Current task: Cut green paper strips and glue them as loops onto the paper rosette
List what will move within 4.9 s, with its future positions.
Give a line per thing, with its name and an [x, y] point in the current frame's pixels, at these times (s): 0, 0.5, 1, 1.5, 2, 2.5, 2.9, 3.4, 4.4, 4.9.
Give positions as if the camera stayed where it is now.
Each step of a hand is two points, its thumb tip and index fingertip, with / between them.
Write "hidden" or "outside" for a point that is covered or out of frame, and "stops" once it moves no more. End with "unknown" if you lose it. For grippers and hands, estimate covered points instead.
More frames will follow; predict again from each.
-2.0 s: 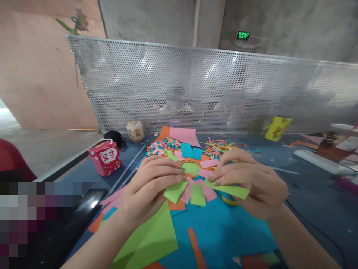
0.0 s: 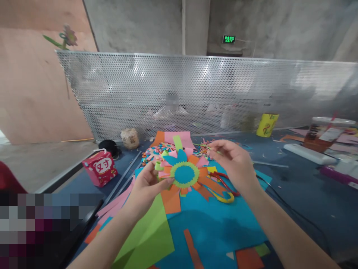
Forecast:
multicolored paper rosette: [184, 174] [183, 174] [183, 175] [181, 172] [180, 172] [182, 174] [182, 173] [182, 172] [174, 169] [164, 164]
green paper strip: [211, 170] [211, 170] [199, 185] [201, 188] [201, 179] [205, 188] [207, 196] [207, 199] [195, 187] [191, 174]
yellow hot glue gun: hidden [243, 167] [243, 167] [243, 167] [243, 167] [243, 167] [243, 167] [243, 167] [234, 159] [213, 145]
left hand: [174, 178]/[170, 163] [175, 179]/[171, 165] [167, 183]/[178, 180] [169, 184]/[177, 179] [166, 181]/[174, 175] [170, 184]/[177, 180] [172, 185]/[178, 180] [172, 186]/[178, 181] [166, 181]/[174, 179] [156, 173]/[164, 172]
right hand: [208, 152]/[208, 148] [207, 156]/[204, 152] [201, 178]/[193, 179] [203, 180]/[194, 180] [196, 194]/[194, 178] [203, 178]/[197, 182] [207, 184]/[198, 185] [202, 184]/[192, 187] [233, 162]/[238, 163] [216, 156]/[222, 146]

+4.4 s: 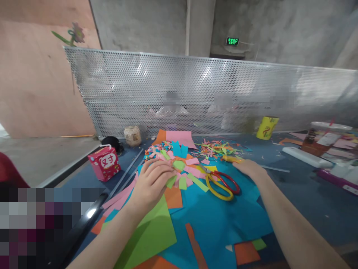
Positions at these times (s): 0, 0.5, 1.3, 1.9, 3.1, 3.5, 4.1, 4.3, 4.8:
multicolored paper rosette: [179, 166] [169, 160] [168, 160] [168, 160] [170, 161] [169, 159] [169, 158] [169, 158] [175, 169]
green paper strip: [199, 183] [195, 171] [193, 170] [193, 170] [194, 171] [193, 169] [191, 168] [190, 168] [192, 161]
yellow hot glue gun: [235, 160] [216, 144] [203, 152] [204, 152] [202, 153] [209, 147] [238, 158] [240, 160] [245, 166]
left hand: [171, 176]/[179, 175] [161, 169]/[168, 168] [162, 169]/[167, 167] [160, 168]/[167, 167] [163, 169]/[169, 169] [162, 168]/[166, 166] [159, 166]/[163, 163] [163, 165]/[161, 162] [170, 173]/[175, 170]
right hand: [233, 162]/[239, 164] [219, 155]/[225, 146] [211, 162]/[212, 151] [212, 161]/[213, 152] [213, 162]/[211, 154] [215, 159]/[218, 149] [240, 154]/[245, 158] [225, 149]/[225, 143] [198, 172]/[192, 162]

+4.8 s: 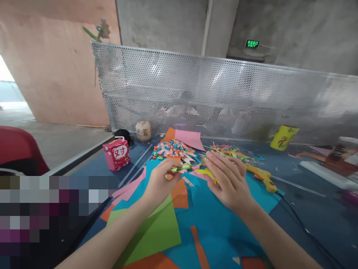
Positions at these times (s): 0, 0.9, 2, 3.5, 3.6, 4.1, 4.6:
multicolored paper rosette: [185, 168] [191, 167] [191, 167] [196, 169] [194, 166] stops
green paper strip: [204, 162] [205, 178] [205, 175] [210, 173] [207, 175] stops
left hand: [179, 171]/[184, 169] [181, 175]/[188, 172] [181, 176]/[189, 173] stops
right hand: [209, 174]/[205, 163] [213, 179]/[205, 174] [216, 181]/[207, 175] [215, 176]/[213, 171] [216, 178]/[214, 175] [216, 180]/[211, 178] [216, 180]/[211, 177]

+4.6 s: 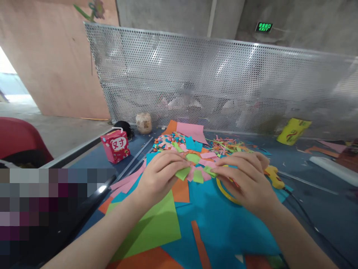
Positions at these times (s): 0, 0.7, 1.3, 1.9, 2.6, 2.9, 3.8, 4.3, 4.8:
multicolored paper rosette: [193, 159] [193, 160] [201, 171] [196, 186] [197, 187] [204, 158] [208, 161] stops
left hand: [181, 170]/[192, 169] [183, 170]/[192, 168] [190, 166]/[188, 167] [187, 158]/[190, 164] [187, 161]/[190, 164] [177, 146]/[177, 145] [191, 169]/[184, 159] stops
right hand: [219, 176]/[214, 171] [220, 175]/[213, 173] [212, 169]/[214, 169] [206, 182]/[207, 175] [206, 181]/[208, 179] [222, 166]/[218, 168] [219, 172]/[220, 177] stops

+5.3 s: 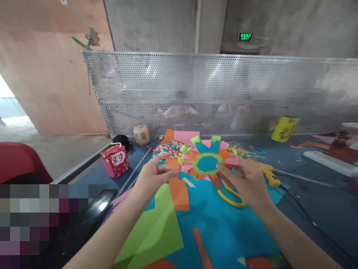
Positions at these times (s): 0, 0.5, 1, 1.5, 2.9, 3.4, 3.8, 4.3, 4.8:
multicolored paper rosette: [208, 164] [195, 175] [191, 170] [190, 171] [199, 180] [206, 189] [207, 191] [198, 178] [197, 175]
left hand: [182, 169]/[173, 156] [191, 177]/[188, 170] [179, 180]/[187, 175] [176, 180]/[186, 175] [191, 182]/[189, 175] [200, 191]/[198, 185] [201, 194]/[200, 182] [193, 185]/[193, 183] [186, 181]/[191, 177]
right hand: [219, 164]/[222, 167] [213, 170]/[210, 168] [220, 181]/[212, 177] [222, 184]/[213, 189] [224, 168]/[219, 162] [214, 174]/[211, 164] [217, 171]/[213, 169] [214, 176]/[209, 173] [216, 178]/[208, 175]

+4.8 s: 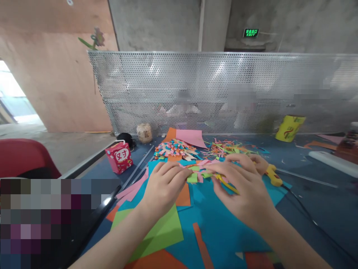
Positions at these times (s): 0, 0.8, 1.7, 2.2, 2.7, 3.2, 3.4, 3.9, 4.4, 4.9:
multicolored paper rosette: [197, 171] [196, 170] [198, 169] [194, 168] [192, 167] [193, 167] [199, 173] [203, 178] [203, 178] [187, 160]
left hand: [187, 177]/[191, 173] [188, 178]/[190, 172] [183, 176]/[189, 173] [185, 176]/[189, 171] [182, 176]/[190, 173] [184, 171]/[184, 169] [192, 177]/[191, 173] [195, 184]/[196, 177] [195, 182]/[194, 178] [181, 163]/[179, 162]
right hand: [216, 175]/[207, 172] [219, 177]/[209, 177] [222, 171]/[220, 171] [217, 176]/[214, 175] [217, 176]/[212, 173] [225, 168]/[222, 169] [225, 170]/[222, 172] [217, 173]/[215, 171] [226, 168]/[225, 171] [249, 148]/[250, 146]

